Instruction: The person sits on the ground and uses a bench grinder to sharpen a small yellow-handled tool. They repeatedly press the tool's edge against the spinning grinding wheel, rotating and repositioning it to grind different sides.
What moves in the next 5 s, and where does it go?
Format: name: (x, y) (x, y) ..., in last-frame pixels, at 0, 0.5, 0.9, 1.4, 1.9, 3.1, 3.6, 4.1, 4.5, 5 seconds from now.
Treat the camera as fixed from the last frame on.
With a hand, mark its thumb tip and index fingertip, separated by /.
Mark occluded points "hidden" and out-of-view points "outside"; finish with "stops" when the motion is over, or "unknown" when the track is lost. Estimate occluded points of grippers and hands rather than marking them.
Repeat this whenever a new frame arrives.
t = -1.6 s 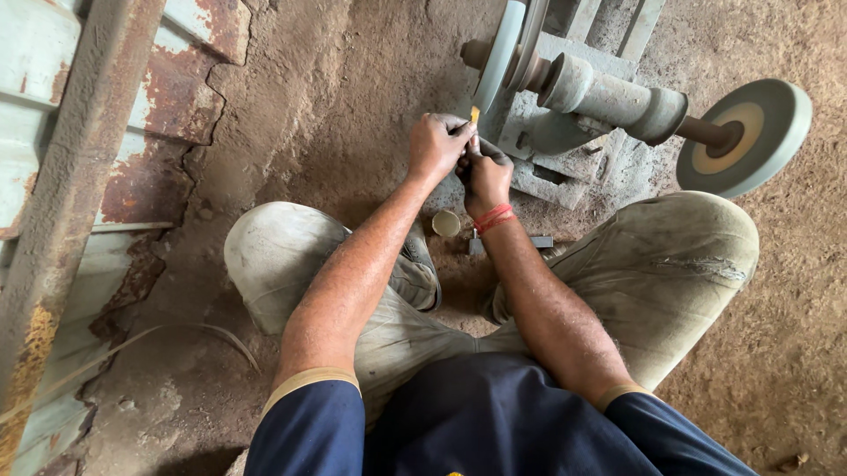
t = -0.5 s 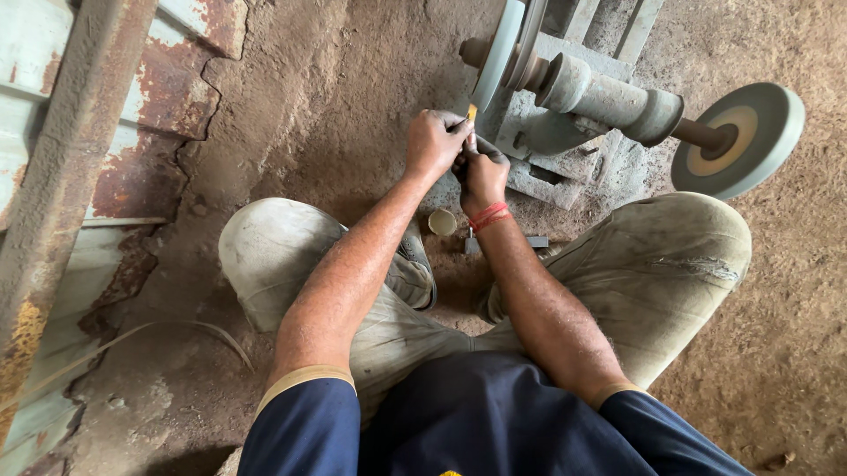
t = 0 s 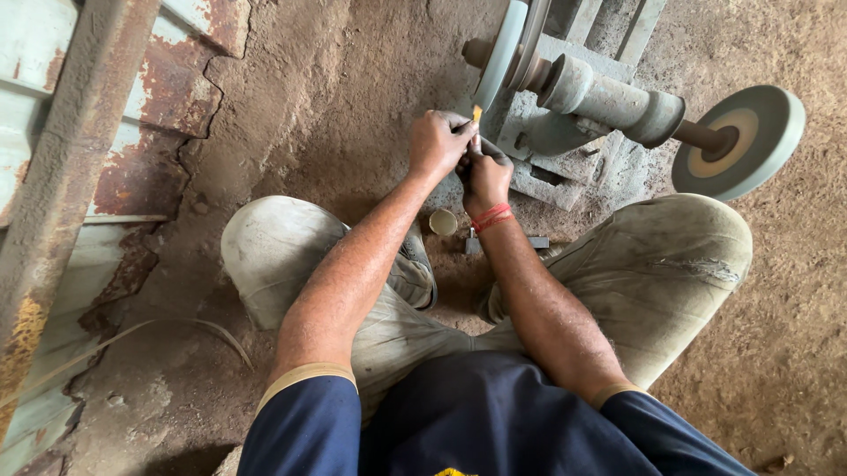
small yellow tool bit: (476, 116) (477, 115) (469, 110) (510, 111) (514, 108) hidden (475, 122) stops
left hand: (477, 122)/(475, 136) (477, 123)/(474, 136) (473, 119)/(467, 121) (515, 115)/(522, 97) (521, 112)/(529, 92) (458, 176)/(439, 170) (478, 129)/(478, 140) (470, 128)/(472, 138) (475, 127)/(475, 137) (475, 124)/(476, 131)
right hand: (473, 137)/(467, 133) (476, 135)/(466, 132) (469, 133)/(461, 127) (495, 127)/(506, 120) (501, 120)/(513, 111) (452, 205)/(454, 204) (484, 142)/(474, 140) (470, 140)/(463, 140) (476, 140)/(468, 138) (477, 140)/(470, 136)

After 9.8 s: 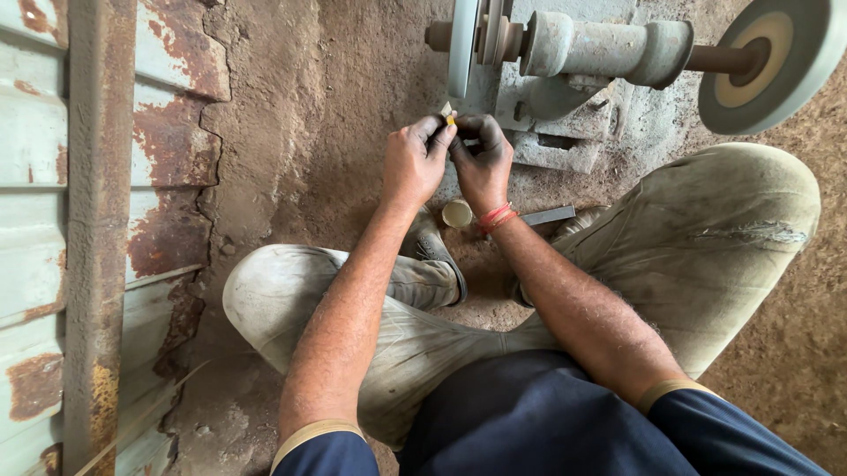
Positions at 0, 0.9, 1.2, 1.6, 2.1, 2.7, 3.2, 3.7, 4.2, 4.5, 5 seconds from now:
small yellow tool bit: (450, 118) (451, 106) (451, 106) (451, 106) (447, 104) (450, 105) (449, 105) (445, 102) (446, 103) (465, 96) (473, 93)
left hand: (455, 124)/(451, 118) (452, 117)/(453, 121) (452, 116)/(451, 122) (452, 115)/(452, 128) (449, 113)/(450, 123) (450, 114)/(451, 124) (450, 113)/(449, 122) (445, 110)/(444, 123) (456, 113)/(444, 114) (476, 107)/(466, 93) (482, 100)/(483, 77)
right hand: (448, 132)/(458, 127) (455, 128)/(447, 125) (454, 131)/(447, 124) (456, 131)/(447, 128) (453, 130)/(445, 126) (456, 131)/(447, 127) (455, 130)/(445, 126) (452, 128)/(443, 124) (445, 128)/(450, 117) (460, 119)/(468, 106) (469, 103)/(485, 95)

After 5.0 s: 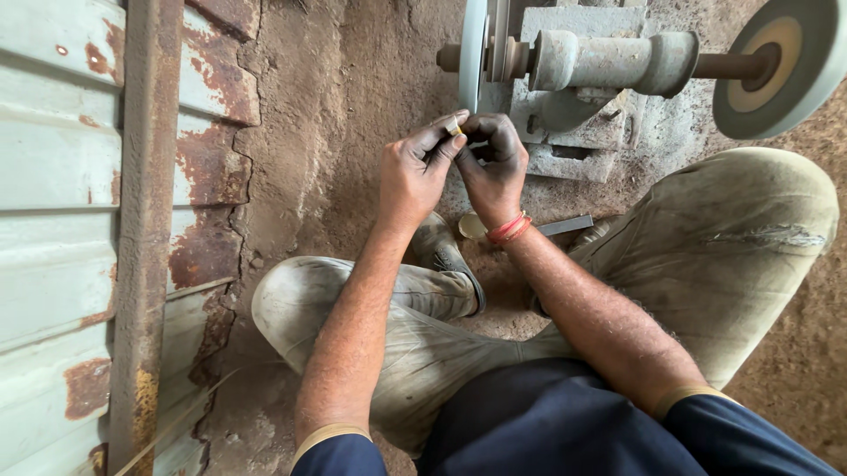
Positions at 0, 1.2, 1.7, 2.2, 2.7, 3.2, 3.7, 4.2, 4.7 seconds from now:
left hand: (463, 136)/(463, 114) (466, 132)/(447, 124) (450, 134)/(450, 122) (447, 133)/(447, 121) (446, 135)/(446, 124) (446, 136)/(448, 126) (446, 135)/(447, 126) (447, 135)/(444, 123) (439, 139)/(435, 119)
right hand: (453, 138)/(468, 130) (471, 141)/(462, 129) (464, 132)/(460, 126) (461, 130)/(458, 126) (460, 131)/(456, 129) (462, 130)/(456, 128) (461, 130)/(456, 128) (461, 133)/(455, 129) (453, 134)/(443, 130)

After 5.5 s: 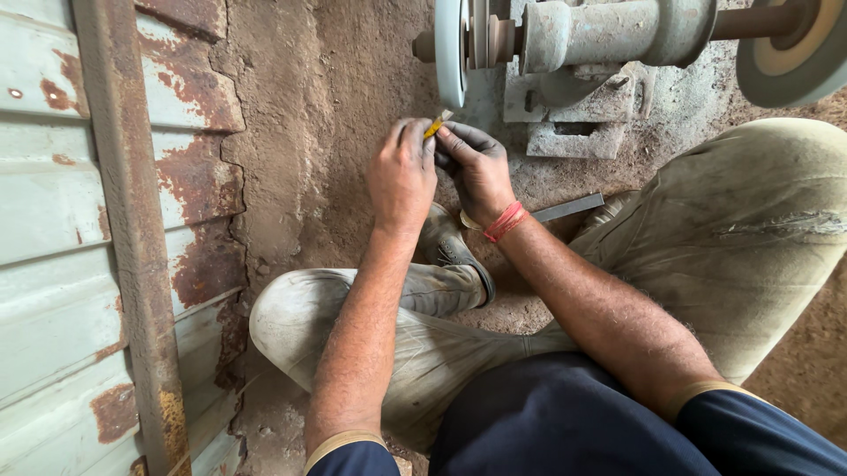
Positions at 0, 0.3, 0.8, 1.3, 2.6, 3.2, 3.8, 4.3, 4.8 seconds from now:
small yellow tool bit: (434, 127) (442, 115) (442, 114) (442, 115) (426, 116) (416, 131) (414, 133) (420, 133) (422, 137)
right hand: (448, 131)/(439, 124) (451, 128)/(445, 124) (450, 126)/(445, 122) (451, 126)/(446, 123) (438, 130)/(439, 120) (425, 147)/(432, 121) (420, 152)/(432, 120) (413, 160)/(427, 104) (423, 153)/(420, 109)

